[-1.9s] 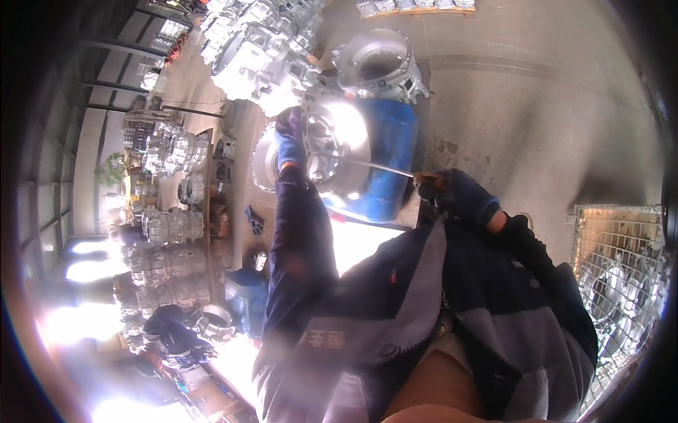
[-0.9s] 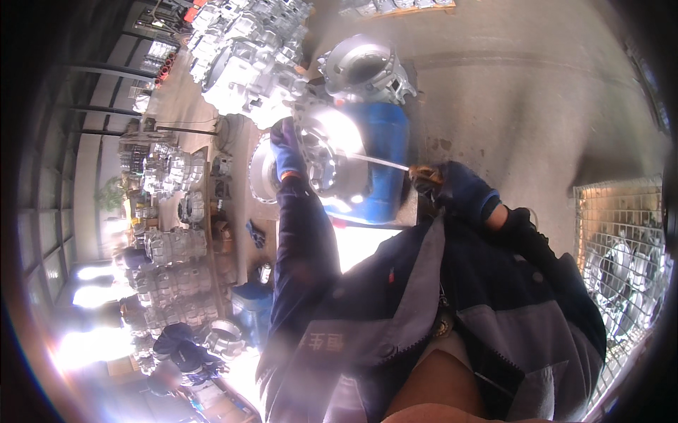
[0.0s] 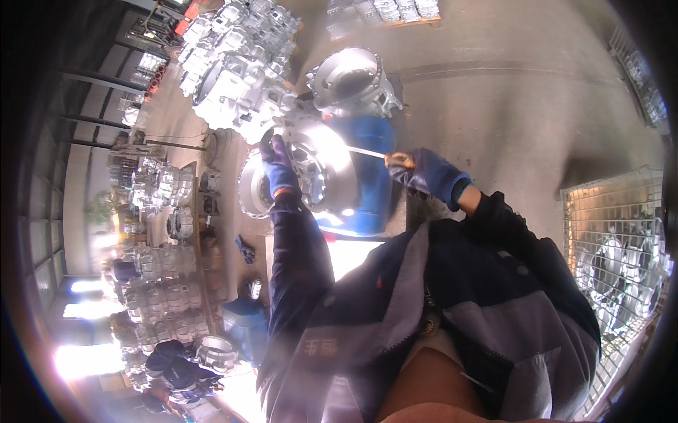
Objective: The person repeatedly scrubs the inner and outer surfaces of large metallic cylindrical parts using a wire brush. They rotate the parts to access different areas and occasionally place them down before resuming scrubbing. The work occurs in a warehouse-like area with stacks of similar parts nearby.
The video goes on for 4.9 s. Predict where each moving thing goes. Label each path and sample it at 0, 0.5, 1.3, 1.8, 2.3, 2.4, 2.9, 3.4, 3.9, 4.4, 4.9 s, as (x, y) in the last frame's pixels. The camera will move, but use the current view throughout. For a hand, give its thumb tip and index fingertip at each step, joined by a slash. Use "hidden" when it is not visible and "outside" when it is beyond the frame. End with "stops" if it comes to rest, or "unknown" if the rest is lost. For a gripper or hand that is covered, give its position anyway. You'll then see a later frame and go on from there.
long thin metal tool with orange handle: (373, 154) (364, 146) (369, 140) (353, 127) (357, 123) (361, 120) (360, 121) (356, 120) (374, 122) (373, 135) (376, 140)
left hand: (275, 136)/(269, 129) (276, 137)/(274, 136) (281, 133)/(282, 133) (296, 132)/(286, 132) (294, 134)/(282, 131) (293, 135)/(281, 132) (290, 134)/(281, 130) stops
right hand: (391, 171)/(387, 163) (388, 161)/(384, 152) (389, 157)/(390, 154) (381, 143)/(379, 138) (374, 140)/(370, 134) (378, 137)/(378, 135) (377, 136)/(373, 128) (375, 138)/(372, 131) (387, 140)/(386, 142) (388, 149)/(388, 153) (392, 151)/(390, 155)

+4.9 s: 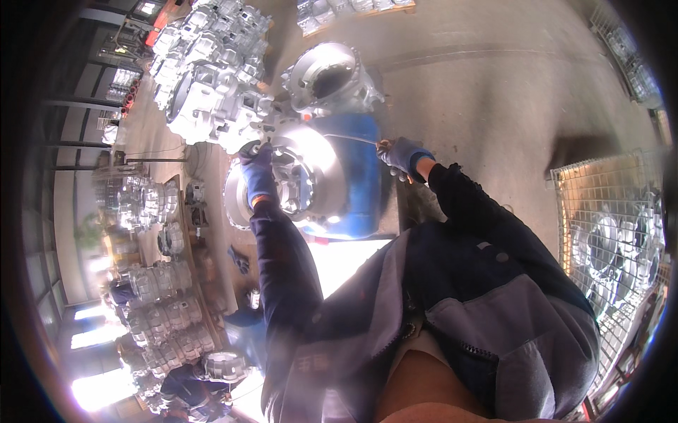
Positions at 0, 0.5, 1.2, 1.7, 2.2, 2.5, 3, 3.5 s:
long thin metal tool with orange handle: (361, 140) (361, 140) (383, 165) (386, 175) (392, 212) (401, 217) (387, 206) (379, 177)
right hand: (379, 150)/(377, 154) (378, 153)/(377, 156) (404, 177)/(400, 172) (404, 188)/(403, 183) (428, 224)/(420, 213) (442, 221)/(433, 212) (436, 224)/(425, 215) (420, 205)/(405, 194)

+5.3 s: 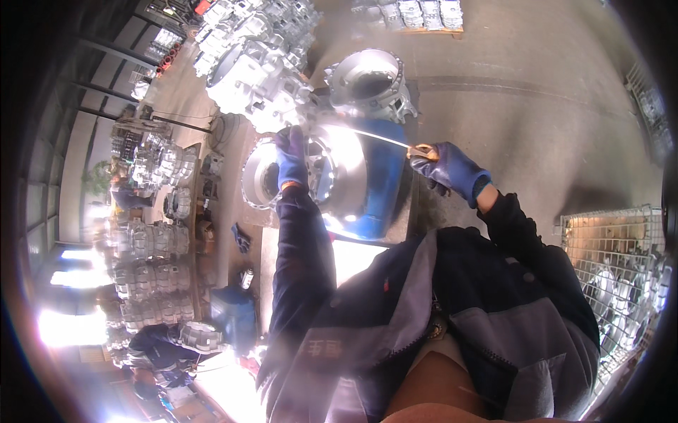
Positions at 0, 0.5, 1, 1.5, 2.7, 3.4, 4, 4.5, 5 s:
long thin metal tool with orange handle: (392, 142) (384, 148) (384, 141) (379, 131) (383, 130) (394, 137) (398, 147) stops
left hand: (295, 128)/(296, 126) (295, 128)/(296, 127) (295, 128)/(295, 125) (308, 131)/(298, 128) (308, 130)/(298, 126) (306, 132)/(295, 129) (300, 133)/(291, 131) stops
right hand: (411, 165)/(406, 160) (402, 168)/(400, 161) (406, 166)/(402, 159) (399, 146)/(397, 141) (402, 147)/(400, 145) (409, 157)/(409, 160) (415, 168)/(413, 172) (410, 171)/(409, 168) (415, 171)/(415, 171)

